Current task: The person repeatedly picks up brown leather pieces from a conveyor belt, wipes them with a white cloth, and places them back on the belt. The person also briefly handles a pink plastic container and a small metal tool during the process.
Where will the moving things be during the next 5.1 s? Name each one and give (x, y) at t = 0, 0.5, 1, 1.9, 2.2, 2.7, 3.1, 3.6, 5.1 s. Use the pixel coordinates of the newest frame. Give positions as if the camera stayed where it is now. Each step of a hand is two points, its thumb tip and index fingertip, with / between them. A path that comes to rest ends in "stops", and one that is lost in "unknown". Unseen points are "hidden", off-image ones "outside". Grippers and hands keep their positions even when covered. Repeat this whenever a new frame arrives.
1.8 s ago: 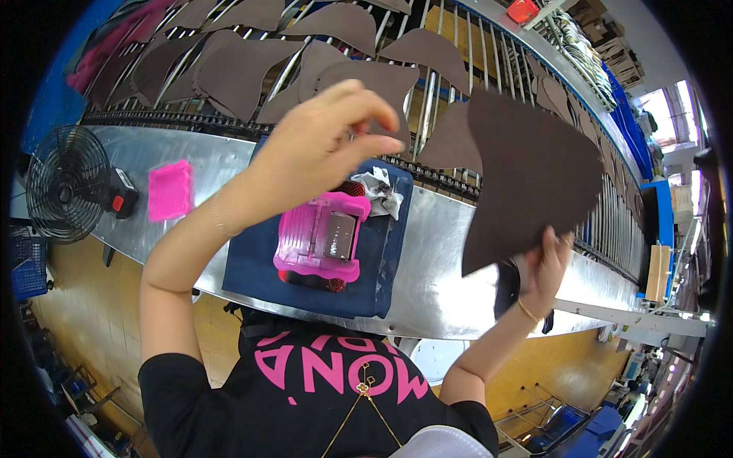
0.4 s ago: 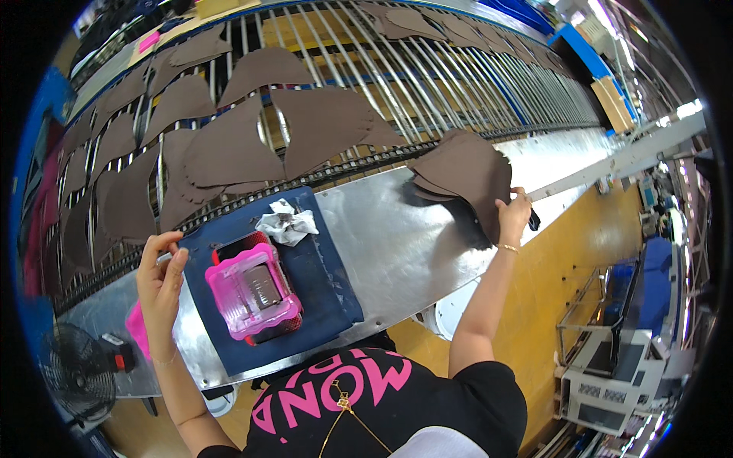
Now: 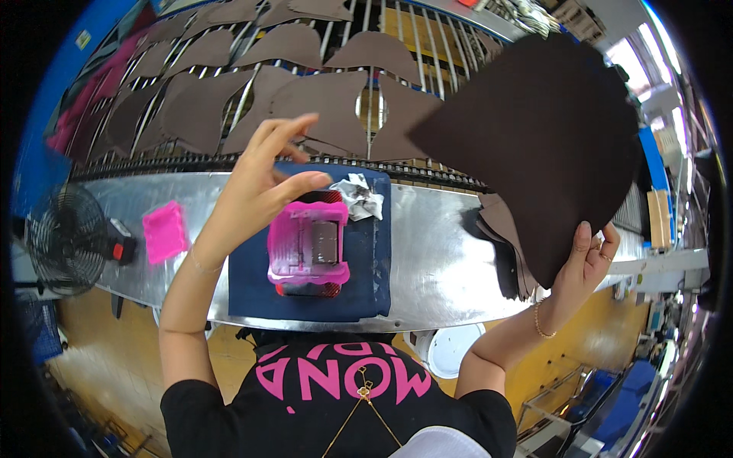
brown leather piece: (538, 149) (242, 149) (248, 275) (460, 159) (436, 107) (402, 110) (379, 107) stops
crumpled white cloth: (360, 197) (360, 197) (360, 197) (360, 197) (360, 197) (360, 197) (355, 196) (357, 195) (264, 142)
left hand: (316, 161)/(316, 132) (130, 201)/(135, 191) (245, 228)/(246, 223) (531, 86)/(530, 80) (505, 53)/(534, 35) (289, 114)/(295, 70) (247, 165)/(245, 147) (313, 171)/(316, 159) (262, 150)/(251, 157)
right hand: (582, 224)/(594, 214) (340, 226)/(331, 205) (423, 249)/(415, 238) (513, 202)/(509, 191) (466, 145)/(466, 142) (432, 140)/(442, 139) (375, 194)/(382, 194) (381, 197)/(382, 197) (376, 199)/(372, 196)

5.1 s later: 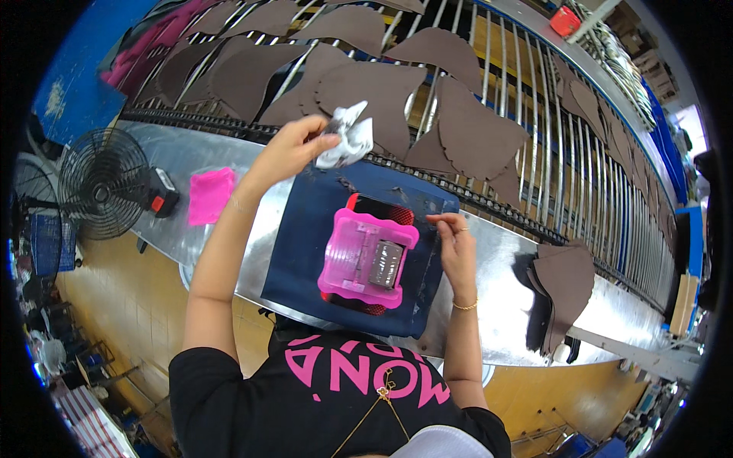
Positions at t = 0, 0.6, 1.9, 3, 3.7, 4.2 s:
crumpled white cloth: (346, 136) (335, 187) stops
thin metal pin tool: (421, 220) (429, 254) (411, 298) (413, 288) (415, 286) (407, 286)
left hand: (339, 142)/(325, 145) (319, 202)/(301, 163) (360, 294)/(359, 210) stops
right hand: (442, 221)/(438, 216) (450, 262)/(445, 251) (418, 310)/(422, 304) (422, 289)/(426, 283) (425, 287)/(428, 282) (417, 288)/(421, 282)

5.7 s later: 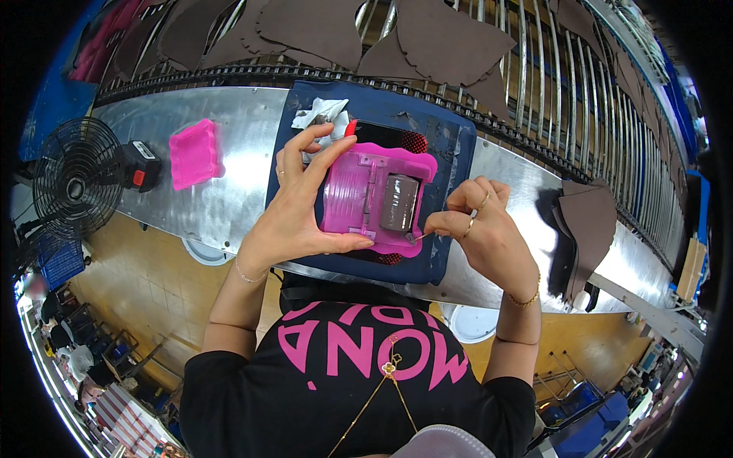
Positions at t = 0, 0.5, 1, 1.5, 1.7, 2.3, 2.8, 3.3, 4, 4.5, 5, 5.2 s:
brown leather piece: (590, 224) (590, 224) (590, 224) (590, 224) (590, 224) (590, 224) (590, 224) (592, 221) (614, 42) (315, 53) (536, 265) (615, 244)
thin metal pin tool: (423, 236) (431, 248) (334, 108) (337, 113) (350, 115) (343, 97) (356, 91) stops
left hand: (368, 244)/(354, 142) (368, 245)/(354, 141) (315, 168)/(279, 116) (327, 145)/(310, 122) (320, 141)/(311, 137) (308, 143)/(294, 129) (302, 146)/(284, 112) (292, 131)/(297, 130) (330, 51)/(335, 27) (160, 157)/(162, 149) (390, 206)/(384, 193) (448, 184)/(457, 162)
right hand: (443, 231)/(434, 229) (450, 239)/(445, 237) (357, 98)/(354, 92) (349, 115)/(346, 110) (364, 110)/(361, 108) (357, 96)/(358, 93) (583, 203)/(589, 193) (569, 269)/(586, 281) (603, 219)/(604, 206) (406, 199)/(409, 196) (539, 258)/(543, 251) (603, 244)/(606, 229)

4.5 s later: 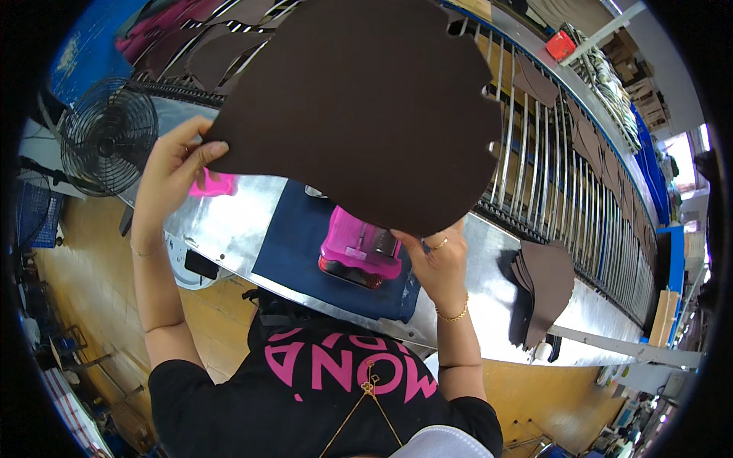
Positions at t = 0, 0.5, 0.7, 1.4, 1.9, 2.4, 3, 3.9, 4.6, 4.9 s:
brown leather piece: (361, 114) (498, 273) (558, 238) (474, 65) (453, 66) stops
brown leather piece: (550, 281) (550, 281) (550, 281) (550, 281) (550, 281) (546, 274) (577, 247) (343, 196) (559, 235) (504, 119)
left hand: (225, 146)/(225, 142) (387, 233)/(384, 224) (431, 221)/(438, 205) (260, 165)/(257, 149) (280, 154)/(282, 135) (297, 158)/(302, 139) (345, 151)/(352, 132) (249, 181)/(245, 181) (535, 206)/(535, 156) (453, 90)/(451, 86)
right hand: (398, 232)/(401, 228) (501, 302)/(504, 296) (557, 284)/(559, 272) (498, 101)/(500, 96) (553, 187)/(560, 188) (536, 311)/(544, 324) (578, 299)/(582, 293) (429, 248)/(422, 233) (599, 302)/(597, 300) (590, 273)/(592, 266)

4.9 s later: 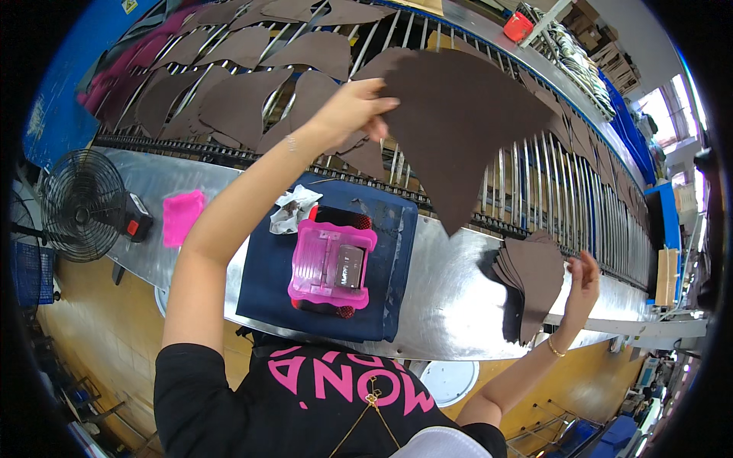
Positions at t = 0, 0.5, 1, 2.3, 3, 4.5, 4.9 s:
brown leather piece: (458, 120) (350, 119) (334, 120) stops
brown leather piece: (537, 273) (537, 266) (551, 273) (409, 261) (461, 145) (427, 148) (427, 148)
brown leather piece: hidden hidden hidden (538, 275) (538, 275) (576, 221) (376, 119)
left hand: (397, 100)/(397, 95) (313, 117)/(300, 111) (321, 113)/(310, 99) (288, 241)/(286, 235) (282, 212)/(288, 199) (314, 199)/(324, 161) (194, 157)/(204, 145)
right hand: (577, 261)/(579, 252) (533, 307)/(544, 314) (559, 303)/(564, 303) (445, 282)/(443, 274) (508, 186)/(508, 180) (588, 293)/(599, 281) (402, 237)/(420, 217)

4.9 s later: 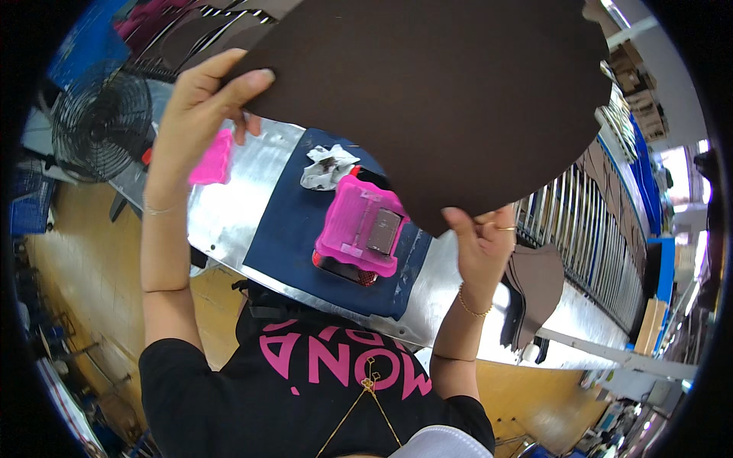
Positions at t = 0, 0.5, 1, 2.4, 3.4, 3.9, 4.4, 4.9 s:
brown leather piece: (441, 97) (373, 177) (489, 292) (464, 129) (464, 129) (464, 129) (464, 129) hidden
brown leather piece: (538, 286) (538, 286) (538, 286) (538, 286) (536, 281) (540, 284) (587, 258) (441, 100)
pink plastic container with roller: (363, 226) (363, 226) (363, 226) (365, 231) (392, 231) (390, 229) (370, 227) (363, 226)
left hand: (263, 80)/(273, 73) (249, 156)/(245, 160) (392, 227)/(393, 223) (325, 272)/(366, 190) (351, 269)/(426, 203) (345, 267)/(419, 200) (318, 262)/(361, 169) (257, 117)/(263, 94)
right hand: (446, 211)/(464, 198) (429, 244)/(425, 224) (499, 323)/(500, 315) (531, 249)/(531, 249) (527, 318)/(536, 331) (530, 325)/(542, 332) (577, 321)/(582, 317) (451, 213)/(462, 198)

